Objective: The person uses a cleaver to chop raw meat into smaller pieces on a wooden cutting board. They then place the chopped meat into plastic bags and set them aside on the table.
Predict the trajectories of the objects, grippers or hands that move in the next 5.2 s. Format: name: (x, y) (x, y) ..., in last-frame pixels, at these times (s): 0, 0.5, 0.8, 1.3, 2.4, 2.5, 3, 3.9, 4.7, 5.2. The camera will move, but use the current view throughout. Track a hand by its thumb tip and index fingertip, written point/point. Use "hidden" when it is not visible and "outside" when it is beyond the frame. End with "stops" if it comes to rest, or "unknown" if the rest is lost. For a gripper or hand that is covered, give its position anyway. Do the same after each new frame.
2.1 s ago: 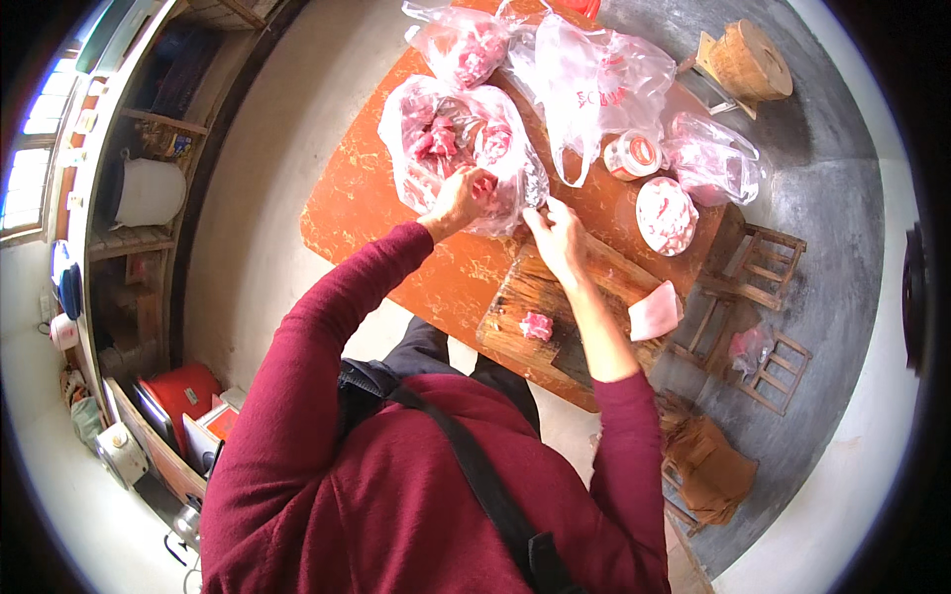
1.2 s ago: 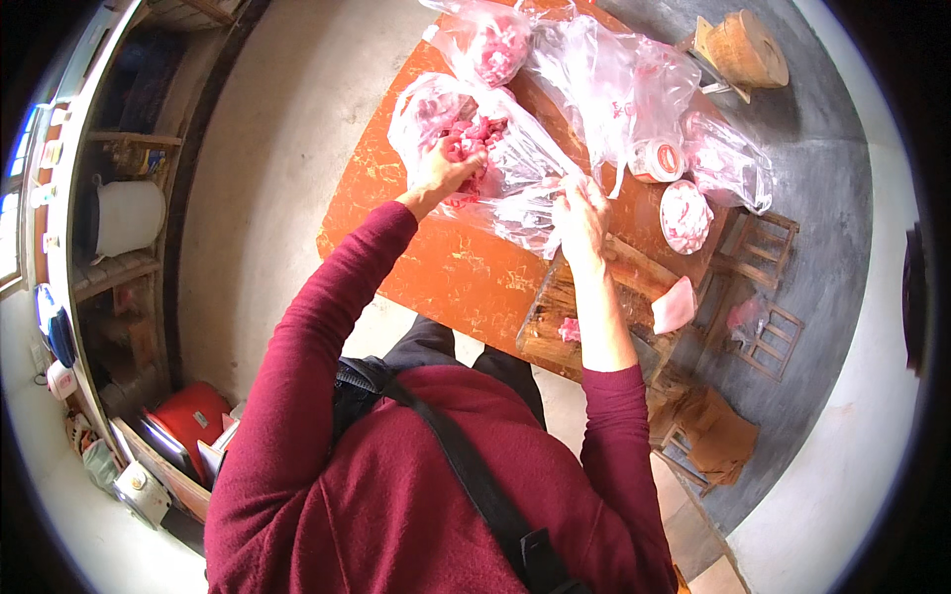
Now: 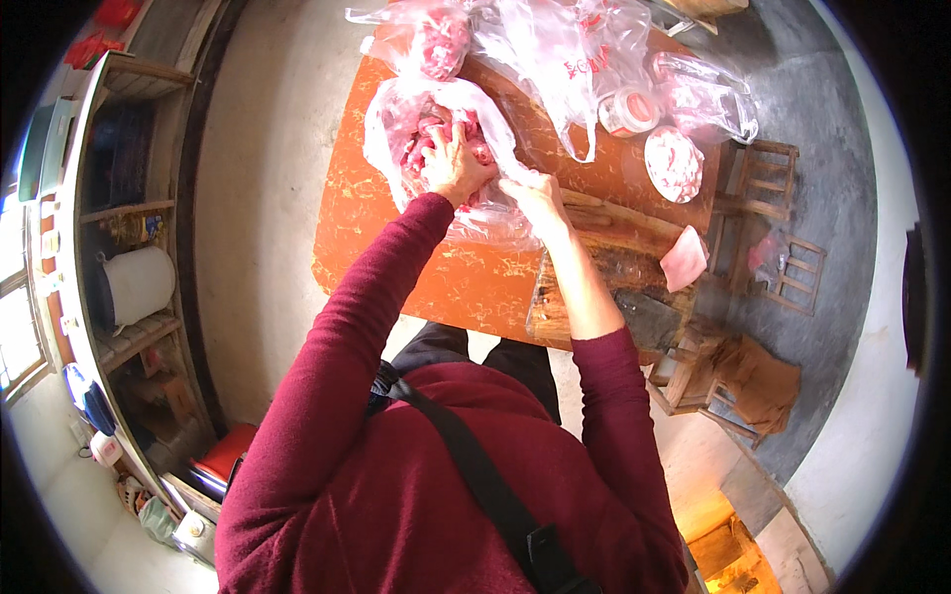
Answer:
large clear plastic bag of meat: (443, 153) (455, 157) stops
steel cleaver: (648, 319) (648, 319) (648, 319) (648, 319) (648, 319) (648, 319) (642, 324) (677, 343) (640, 338) (633, 317)
long strip of lean red meat: hidden hidden hidden hidden (654, 266) (631, 270) (639, 278) stops
small fatty meat chunk: (580, 304) (580, 304) (580, 304) (580, 304) (580, 304) (580, 304) (580, 304) hidden (594, 295) (592, 288)
red marbled meat chunk: hidden hidden hidden hidden (592, 276) (569, 281) (572, 274) (618, 283) hidden hidden
left hand: (490, 169)/(458, 124) (461, 168)/(457, 131) (482, 162)/(452, 129) (483, 160)/(464, 128) (615, 262)/(627, 262) (589, 265)/(601, 242) (571, 268)/(574, 265) (619, 291)/(625, 282) (596, 304)/(600, 282) (593, 298)/(595, 277)
right hand: (501, 170)/(502, 165) (530, 183)/(526, 174) (535, 178)/(531, 177) (543, 199)/(541, 195) (666, 329)/(665, 319) (671, 339)/(671, 329) (659, 351)/(667, 340) (652, 377)/(648, 390) (635, 368)/(639, 375) (629, 352)/(630, 361)

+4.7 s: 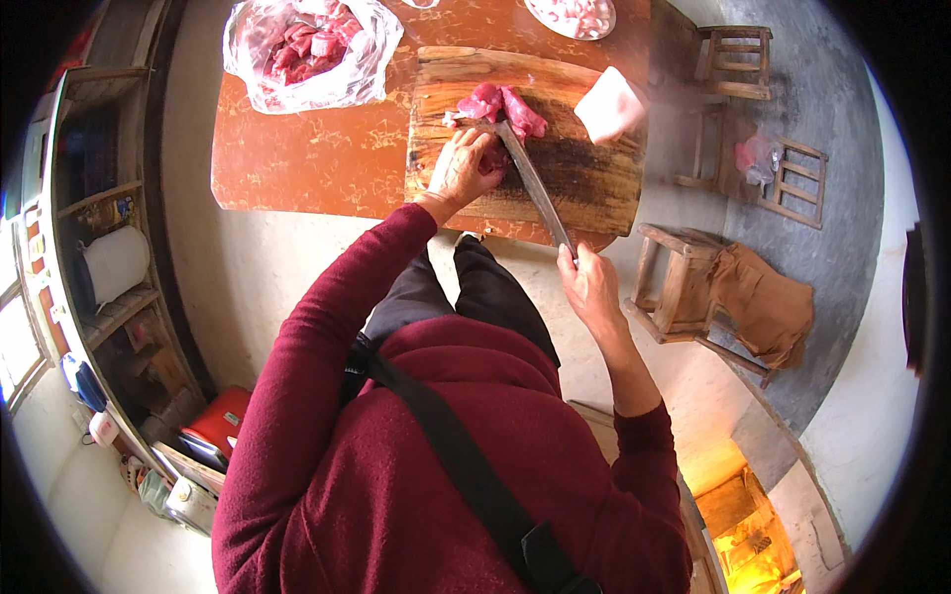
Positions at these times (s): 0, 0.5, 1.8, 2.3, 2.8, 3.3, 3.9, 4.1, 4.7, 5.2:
steel cleaver: (533, 184) (524, 163) (507, 153) (566, 169) (621, 180) (643, 178) (614, 167) (558, 172) (506, 186) (480, 131)
long strip of lean red meat: (505, 107) (505, 107) (505, 107) (505, 107) (505, 107) (505, 107) (505, 126) (498, 142) (503, 144) (507, 143)
small fatty meat chunk: (489, 157) (491, 152) (491, 174) (503, 152) (547, 161) (562, 158) stops
red marbled meat chunk: hidden hidden (521, 141) (521, 140) (566, 151) (574, 150) stops
left hand: (498, 171)/(496, 142) (497, 167)/(494, 141) (491, 190)/(499, 174) (496, 165)/(515, 130) (519, 187)/(533, 152) (562, 178)/(556, 147) (497, 153)/(502, 135) (476, 176)/(486, 134) (471, 168)/(469, 148) (480, 186)/(482, 170)
right hand: (562, 248)/(574, 261) (552, 228)/(561, 243) (533, 216)/(544, 232) (576, 236)/(582, 259) (602, 252)/(595, 273) (616, 248)/(608, 278) (592, 247)/(585, 270) (562, 248)/(564, 271) (532, 252)/(543, 269) (506, 197)/(517, 213)

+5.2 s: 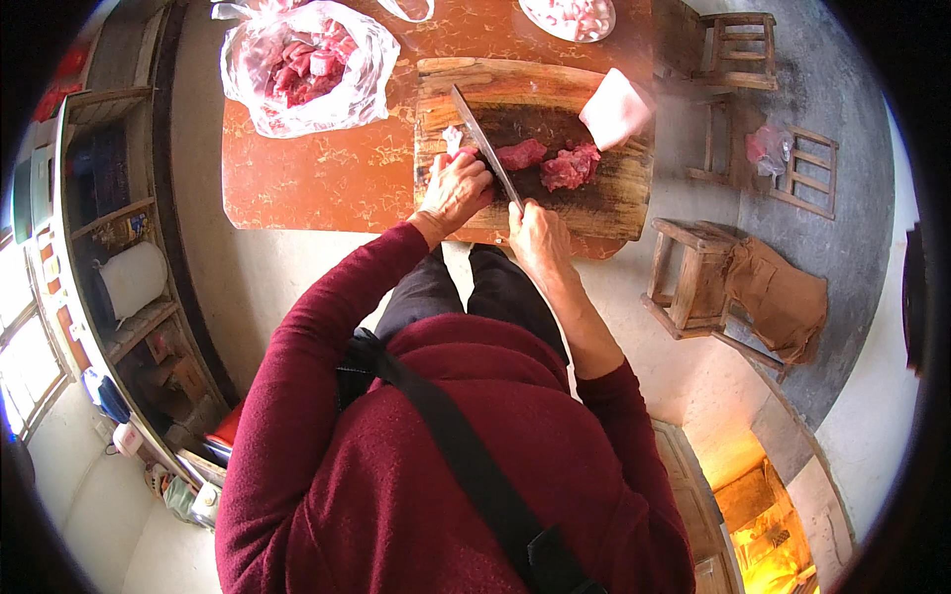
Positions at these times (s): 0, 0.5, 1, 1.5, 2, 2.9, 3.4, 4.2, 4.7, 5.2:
steel cleaver: (484, 143) (534, 182) (512, 124) (568, 180) (520, 195) (547, 182) (580, 197) (601, 193) (587, 186) (586, 178)
long strip of lean red meat: (511, 156) (513, 158) (526, 151) (527, 135) (547, 153) stops
small white fat scrap: (452, 138) (452, 138) (452, 138) (452, 138) (443, 144) (505, 92) outside hidden hidden hidden
left hand: (488, 197)/(489, 180) (509, 167)/(507, 154) (510, 172)/(512, 163) (537, 139)/(533, 128) (447, 161)/(458, 147) (503, 86)/(511, 84) (579, 1)/outside outside (501, 103)/(503, 84) (504, 157)/(503, 153)
right hand: (514, 208)/(526, 222) (551, 255)/(560, 268) (532, 193)/(540, 210) (569, 250)/(571, 260) (546, 264)/(554, 274) (555, 257)/(557, 267) (575, 272)/(574, 281) (592, 266)/(588, 278) (582, 264)/(579, 275) (580, 259)/(578, 273)

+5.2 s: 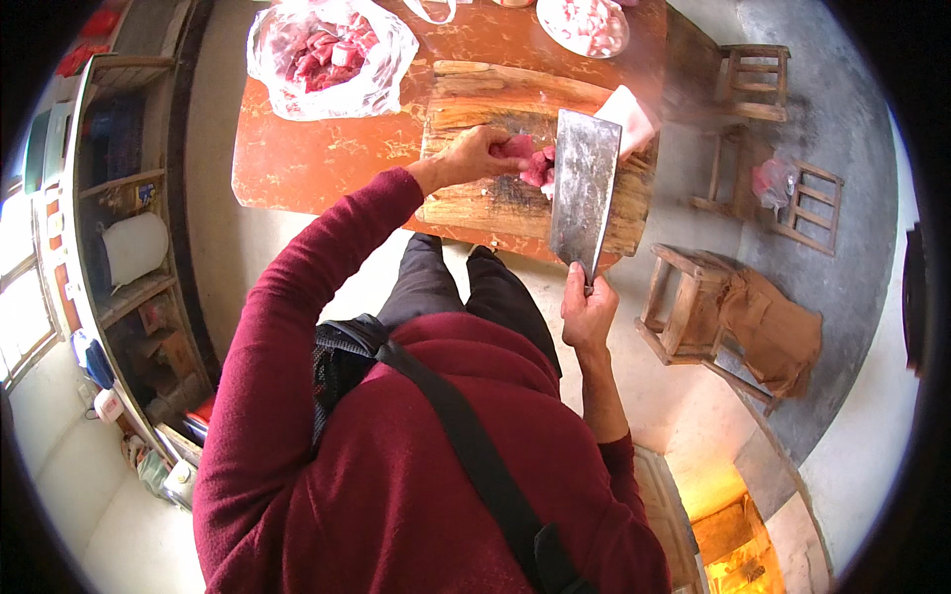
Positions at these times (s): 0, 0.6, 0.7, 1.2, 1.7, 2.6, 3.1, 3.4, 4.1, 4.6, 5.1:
steel cleaver: (585, 189) (525, 190) (514, 187) (487, 154) (509, 183) (519, 190) (604, 184) (637, 188) (607, 174) (624, 193) (632, 201)
left hand: (507, 163)/(507, 159) (486, 163)/(472, 150) (489, 166)/(474, 153) (492, 167)/(490, 159) (454, 143)/(451, 143) (440, 193)/(443, 166) (458, 169)/(458, 161) (508, 185)/(513, 176) (344, 224)/(341, 225) (536, 162)/(553, 145) (529, 173)/(543, 154)
right hand: (572, 267)/(569, 282) (540, 262)/(549, 278) (536, 258)/(545, 273) (528, 211)/(539, 224) (549, 240)/(563, 249) (538, 256)/(549, 275) (587, 256)/(584, 279) (611, 256)/(601, 275) (592, 247)/(590, 267) (600, 265)/(590, 280) (603, 268)/(592, 285)

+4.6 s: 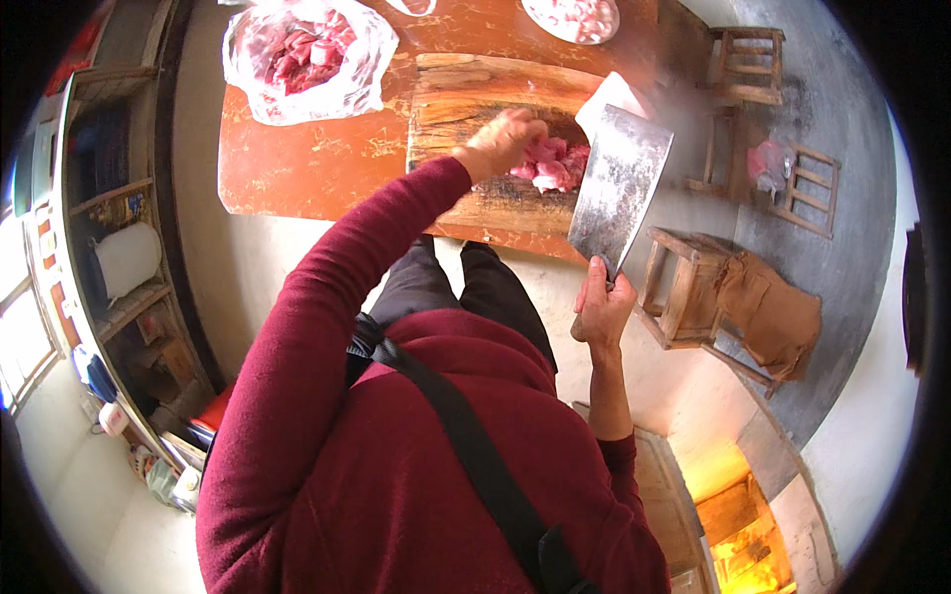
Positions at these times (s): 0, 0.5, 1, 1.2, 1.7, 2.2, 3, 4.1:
steel cleaver: (620, 186) (627, 193) (631, 203) (638, 205) (638, 203) (606, 177) (505, 144) (566, 180)
long strip of lean red meat: (547, 150) (541, 152) (550, 143) (554, 127) (549, 90) (558, 95) stops
pink marbled meat chunk: hidden hidden hidden hidden hidden hidden (348, 40) (481, 110)
left hand: (528, 154)/(545, 137) (522, 166)/(535, 145) (547, 152)/(550, 138) (553, 131)/(553, 117) (524, 78)/(533, 64) (541, 101)/(552, 81) (356, 60)/(345, 31) (468, 138)/(494, 94)
right hand: (596, 259)/(586, 275) (599, 262)/(589, 279) (601, 269)/(589, 284) (605, 272)/(593, 287) (605, 269)/(592, 282) (575, 251)/(565, 267) (482, 223)/(475, 243) (533, 253)/(523, 272)

